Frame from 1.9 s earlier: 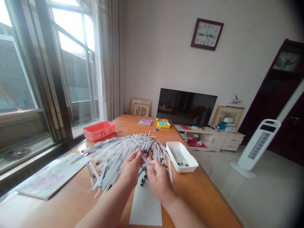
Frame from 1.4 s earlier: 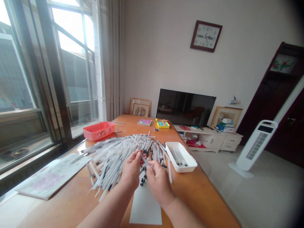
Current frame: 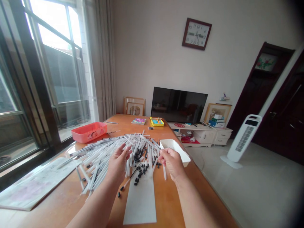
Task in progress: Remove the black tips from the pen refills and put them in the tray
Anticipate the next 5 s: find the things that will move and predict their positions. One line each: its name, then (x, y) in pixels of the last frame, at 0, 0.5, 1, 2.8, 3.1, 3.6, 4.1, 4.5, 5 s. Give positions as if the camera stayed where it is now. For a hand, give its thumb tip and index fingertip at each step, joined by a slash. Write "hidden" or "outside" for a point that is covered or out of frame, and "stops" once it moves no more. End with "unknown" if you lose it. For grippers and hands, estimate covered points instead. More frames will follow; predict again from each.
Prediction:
translucent pen with black end: (156, 148) (172, 153) (172, 154) hidden hidden hidden hidden hidden hidden
translucent pen barrel: hidden hidden hidden hidden hidden (154, 158) (154, 157) (155, 152) (158, 147)
thin black pen refill: (130, 178) (130, 178) (130, 178) (130, 178) (130, 178) (130, 178) (135, 172) (139, 167) (144, 162)
left hand: (130, 147)/(127, 143) (132, 148)/(130, 147) (130, 149)/(129, 148) (134, 154)/(134, 153) (136, 157)/(135, 158) (135, 166)/(137, 168) (132, 171)/(133, 173) (133, 168)/(133, 171) (140, 165)/(138, 169)
right hand: (162, 150)/(161, 155) (180, 151)/(178, 153) (178, 156)/(177, 157) (151, 168)/(154, 171) unknown

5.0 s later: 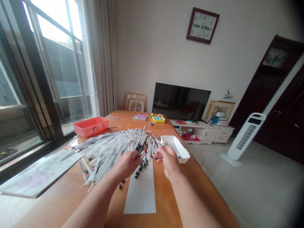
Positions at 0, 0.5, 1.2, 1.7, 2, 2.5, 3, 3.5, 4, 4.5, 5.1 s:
translucent pen barrel: (158, 142) (158, 142) (155, 149) (147, 151) (144, 153) (141, 155) (140, 151) (134, 150) (131, 150) (130, 150) (133, 151)
left hand: (140, 159)/(138, 163) (142, 160)/(141, 164) (147, 154)/(145, 158) (132, 144)/(141, 149) (139, 145)/(147, 151) (142, 152)/(144, 152) (141, 150)/(142, 149) (138, 149)/(138, 147) stops
right hand: (159, 148)/(160, 149) (161, 145)/(163, 148) (152, 150)/(152, 151) (140, 157)/(143, 160) (140, 157)/(142, 161) (137, 163)/(136, 163) (146, 153)/(144, 158) (147, 161)/(147, 163) (146, 168)/(145, 168) (147, 162)/(147, 164) (151, 148)/(151, 148)

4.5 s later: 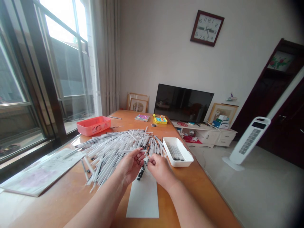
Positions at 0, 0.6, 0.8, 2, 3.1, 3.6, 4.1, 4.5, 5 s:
translucent pen barrel: (133, 151) (137, 151) (137, 151) (139, 152) (140, 151) (140, 151) (142, 152) (145, 152) (149, 152)
left hand: (141, 151)/(142, 149) (143, 151)/(144, 148) (143, 151)/(144, 148) (146, 152)/(147, 150) (147, 151)/(148, 150) (147, 151)/(148, 149) (147, 151)/(149, 150) (146, 149)/(148, 149) (145, 149)/(148, 148)
right hand: (150, 164)/(151, 166) (155, 149)/(154, 150) (154, 150)/(153, 149) (155, 152)/(155, 157) stops

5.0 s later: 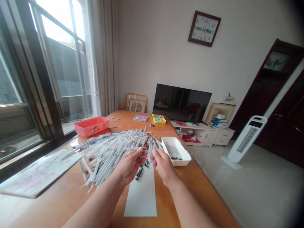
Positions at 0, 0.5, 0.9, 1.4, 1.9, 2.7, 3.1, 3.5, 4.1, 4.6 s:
translucent pen barrel: (146, 151) (149, 150) (160, 144) (163, 143) (163, 143) (162, 143) (150, 146) (145, 147) (141, 149) (142, 151)
small black pen cap: hidden hidden hidden hidden hidden (139, 152) (143, 147) (136, 144) hidden hidden
left hand: (143, 149)/(146, 148) (143, 147)/(147, 148) (134, 150)/(137, 149) (144, 160)/(149, 154) (143, 161)/(148, 154) (145, 151)/(145, 154) (141, 147)/(141, 148) (139, 146)/(138, 141) (131, 143)/(130, 141) (135, 143)/(134, 140)
right hand: (154, 149)/(153, 159) (155, 149)/(154, 155) (164, 146)/(162, 150) (165, 145)/(162, 150) (165, 145)/(163, 150) (164, 145)/(162, 150) (159, 147)/(157, 153) (154, 149)/(152, 155) (152, 152)/(151, 160) (147, 156)/(146, 158)

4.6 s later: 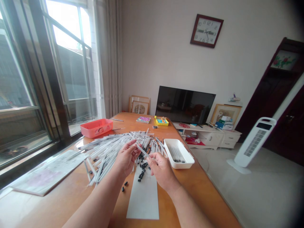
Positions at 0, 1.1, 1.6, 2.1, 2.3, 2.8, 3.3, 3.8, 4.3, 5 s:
translucent pen barrel: (144, 153) (146, 153) (145, 153) (155, 151) (168, 137) (176, 152) (174, 151) hidden hidden hidden
left hand: (138, 145)/(137, 142) (141, 147)/(140, 143) (140, 146)/(139, 143) (136, 144)/(132, 138) (134, 143)/(130, 139) (132, 143)/(130, 141) (131, 143)/(128, 141) (135, 145)/(133, 143) (133, 146)/(132, 143) (138, 160)/(138, 161)
right hand: (149, 158)/(148, 160) (149, 158)/(147, 160) (148, 157)/(147, 159) (161, 153)/(159, 158) (176, 145)/(174, 149) (182, 154)/(180, 155) (178, 154)/(178, 156) (172, 151)/(170, 154) (157, 162)/(154, 162) (159, 161)/(156, 160)

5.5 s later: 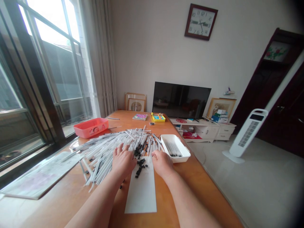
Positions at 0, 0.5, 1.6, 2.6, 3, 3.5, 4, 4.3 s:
translucent pen barrel: hidden hidden (130, 151) (131, 146) (132, 148) (138, 148) (147, 154) (147, 156)
thin black pen refill: hidden hidden (156, 143) (153, 145) (149, 146) (150, 147) hidden hidden
left hand: (133, 160)/(133, 162) (137, 157)/(136, 160) (128, 156)/(127, 159) (133, 146)/(130, 145) (136, 148)/(134, 147) (141, 149)/(139, 147) (146, 151)/(145, 150) (152, 157)/(151, 161)
right hand: (155, 156)/(152, 156) (150, 159)/(144, 149) (156, 147)/(152, 148) (165, 141)/(162, 145) (163, 141)/(160, 145) (154, 145)/(153, 146) (154, 147)/(155, 150) (153, 149)/(152, 151)

